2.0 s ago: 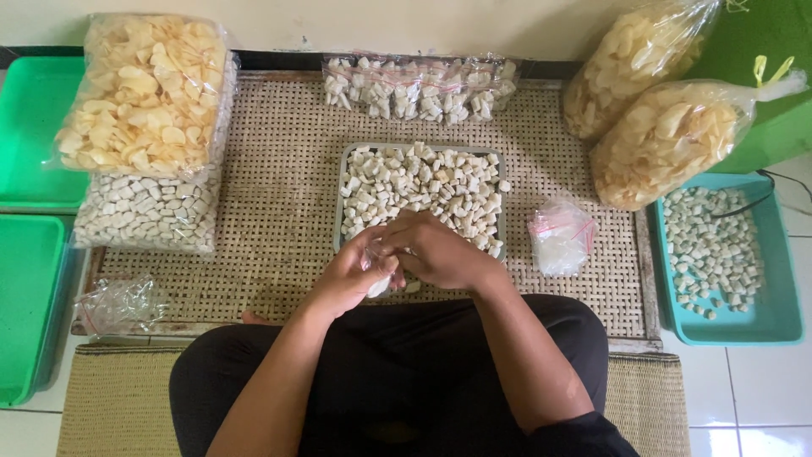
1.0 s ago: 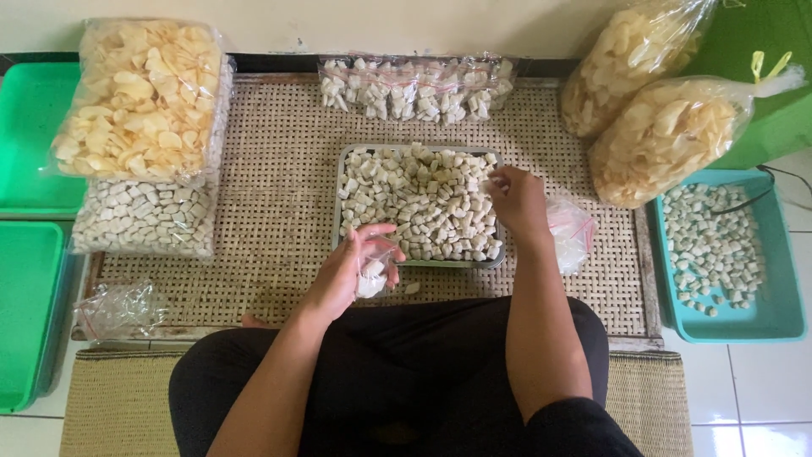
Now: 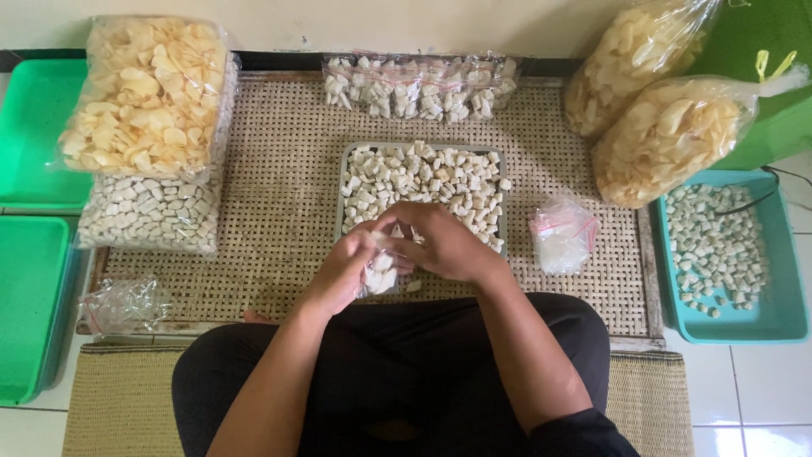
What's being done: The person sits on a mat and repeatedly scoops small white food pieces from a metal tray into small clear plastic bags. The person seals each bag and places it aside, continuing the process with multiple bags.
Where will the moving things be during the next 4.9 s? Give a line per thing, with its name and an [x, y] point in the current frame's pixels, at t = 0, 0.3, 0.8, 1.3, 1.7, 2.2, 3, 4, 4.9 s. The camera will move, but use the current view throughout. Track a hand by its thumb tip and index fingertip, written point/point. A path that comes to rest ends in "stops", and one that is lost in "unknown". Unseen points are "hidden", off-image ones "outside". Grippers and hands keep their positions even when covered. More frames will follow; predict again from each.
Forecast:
small clear zip bag of white pieces: [379, 269] [378, 270] [376, 272] [388, 278] [385, 267] [376, 262] [376, 266] [388, 263] [372, 254]
left hand: [378, 229]/[404, 230] [370, 219]/[410, 250] [373, 229]/[407, 246] [411, 256]/[414, 267] [393, 247]/[411, 253] [342, 220]/[408, 245] [363, 229]/[406, 242] [395, 253]/[416, 258] [360, 229]/[397, 228]
right hand: [387, 244]/[376, 232] [384, 254]/[376, 243] [381, 253]/[374, 253] [392, 249]/[378, 249] [504, 177]/[506, 162] [510, 170]/[513, 174] [379, 252]/[377, 252] [473, 193]/[473, 184] [462, 194]/[460, 184]

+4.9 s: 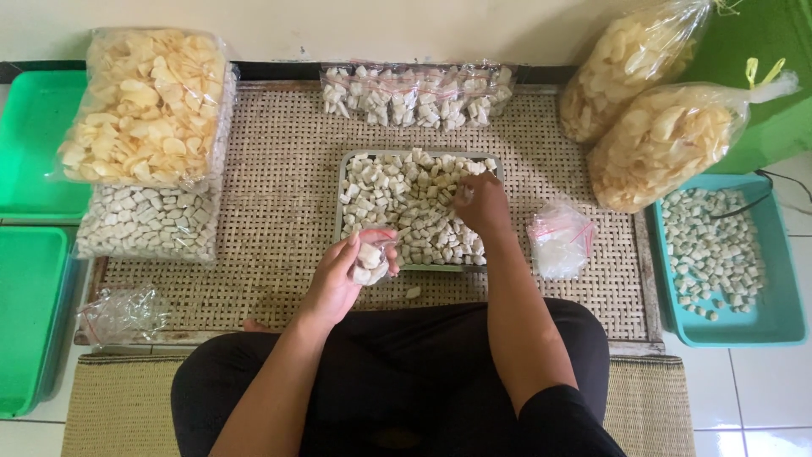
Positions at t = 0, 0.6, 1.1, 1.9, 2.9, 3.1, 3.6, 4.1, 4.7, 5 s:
left hand: [358, 236]/[395, 235] [356, 236]/[394, 234] [359, 238]/[393, 242] [348, 224]/[394, 241] [386, 262]/[380, 236] [387, 256]/[383, 229] [389, 250]/[392, 232] [392, 248]/[393, 234] [392, 255]/[386, 241] [382, 252]/[387, 242]
right hand: [459, 200]/[457, 189] [461, 195]/[465, 191] [373, 246]/[369, 234] [369, 243]/[359, 236] [382, 236]/[376, 231] [382, 242]/[374, 229] [392, 231]/[378, 230] [386, 241]/[376, 238] [372, 243]/[365, 239] [375, 240]/[367, 241]

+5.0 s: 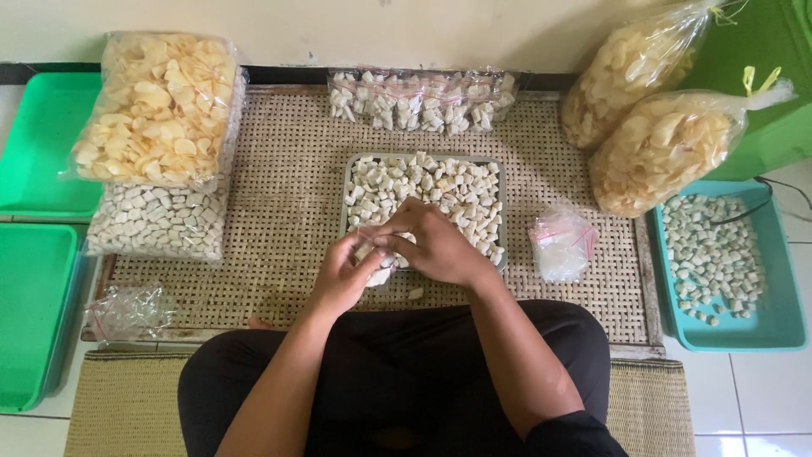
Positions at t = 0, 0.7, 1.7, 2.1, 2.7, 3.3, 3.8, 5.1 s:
small clear zip bag of white pieces: [374, 260] [369, 249] [365, 98] [343, 77] [347, 64] [360, 89] stops
small clear zip bag with red strip: hidden hidden hidden hidden hidden hidden [554, 216] [390, 235]
left hand: [386, 251]/[391, 241] [366, 234]/[376, 235] [424, 280]/[408, 270] unknown
right hand: [381, 237]/[372, 239] [381, 236]/[383, 233] [406, 105]/[397, 107] [368, 96]/[365, 95] [383, 87]/[382, 76] [563, 210]/[572, 192] [568, 218]/[562, 216] [392, 225]/[399, 225]

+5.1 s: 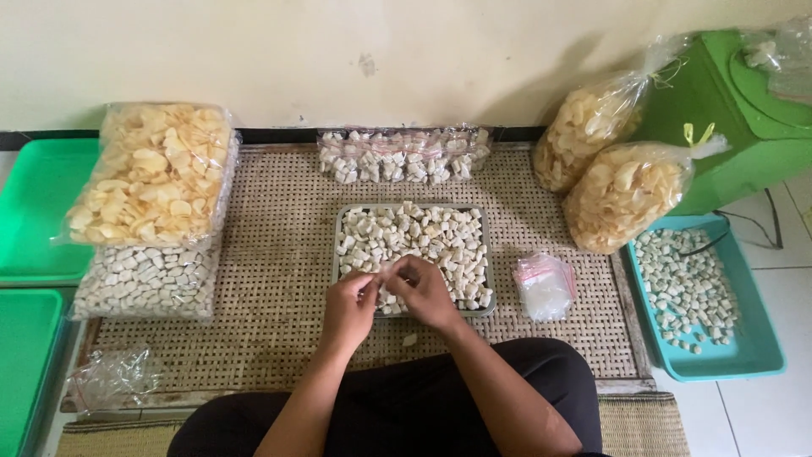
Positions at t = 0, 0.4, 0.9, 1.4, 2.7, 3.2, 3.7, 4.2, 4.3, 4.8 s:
left hand: [377, 280]/[385, 278] [373, 275]/[370, 269] [373, 273]/[374, 279] [374, 273]/[380, 283] stops

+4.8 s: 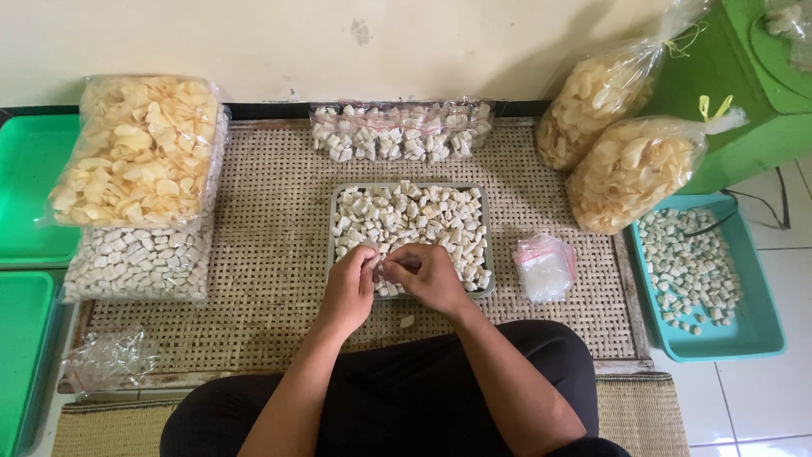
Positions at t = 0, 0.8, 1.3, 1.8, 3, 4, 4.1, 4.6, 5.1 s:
small clear zip bag with red strip: [378, 270] [378, 269] [380, 271] [381, 269] [383, 272] [351, 319] [357, 319] [359, 300] [362, 304]
left hand: [373, 257]/[380, 264] [379, 260]/[382, 260] [377, 262]/[380, 262] [375, 260]/[378, 264] [377, 264]/[381, 275] [363, 298]/[350, 320] [365, 300]/[351, 323] [385, 296]/[371, 283] [373, 274]/[379, 297]
right hand: [383, 265]/[379, 263] [378, 269]/[380, 262] [384, 271]/[382, 269] [389, 265]/[383, 265] [389, 269]/[384, 265] [358, 353]/[356, 339] [358, 362]/[358, 338] [354, 346]/[348, 310] [391, 283]/[379, 278]

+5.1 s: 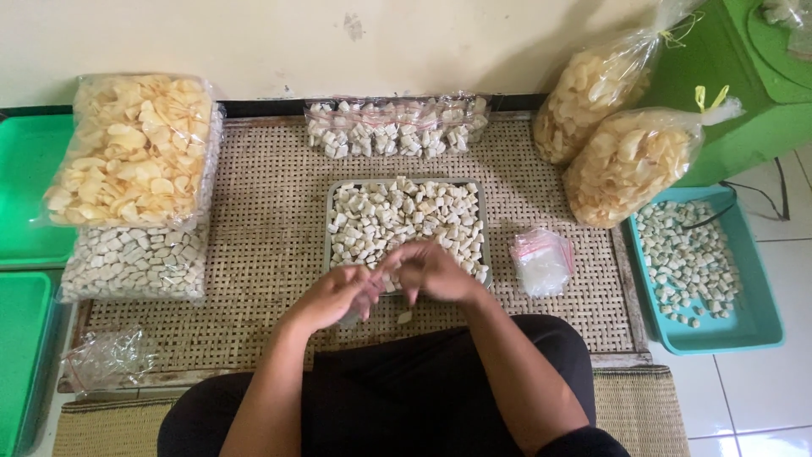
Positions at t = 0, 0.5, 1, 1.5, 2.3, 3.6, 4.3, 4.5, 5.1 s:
small clear zip bag with red strip: [358, 300] [350, 293] [352, 295] [355, 297] [354, 295] [351, 309] [370, 283] [369, 286] [380, 287]
small white food piece: hidden hidden [387, 218] [356, 294] [357, 306] hidden hidden hidden hidden
left hand: [368, 270]/[375, 293] [334, 245]/[378, 276] [335, 248]/[378, 277] [360, 249]/[375, 294] [350, 247]/[376, 274] [347, 247]/[369, 286] [379, 259]/[389, 271] [374, 246]/[393, 280] [376, 246]/[395, 269]
right hand: [386, 279]/[374, 274] [402, 239]/[394, 242] [397, 232]/[398, 224] [382, 272]/[357, 277] [467, 226]/[463, 215] [354, 294]/[344, 288] [372, 254]/[366, 253] [372, 266]/[363, 262] [388, 255]/[378, 249]

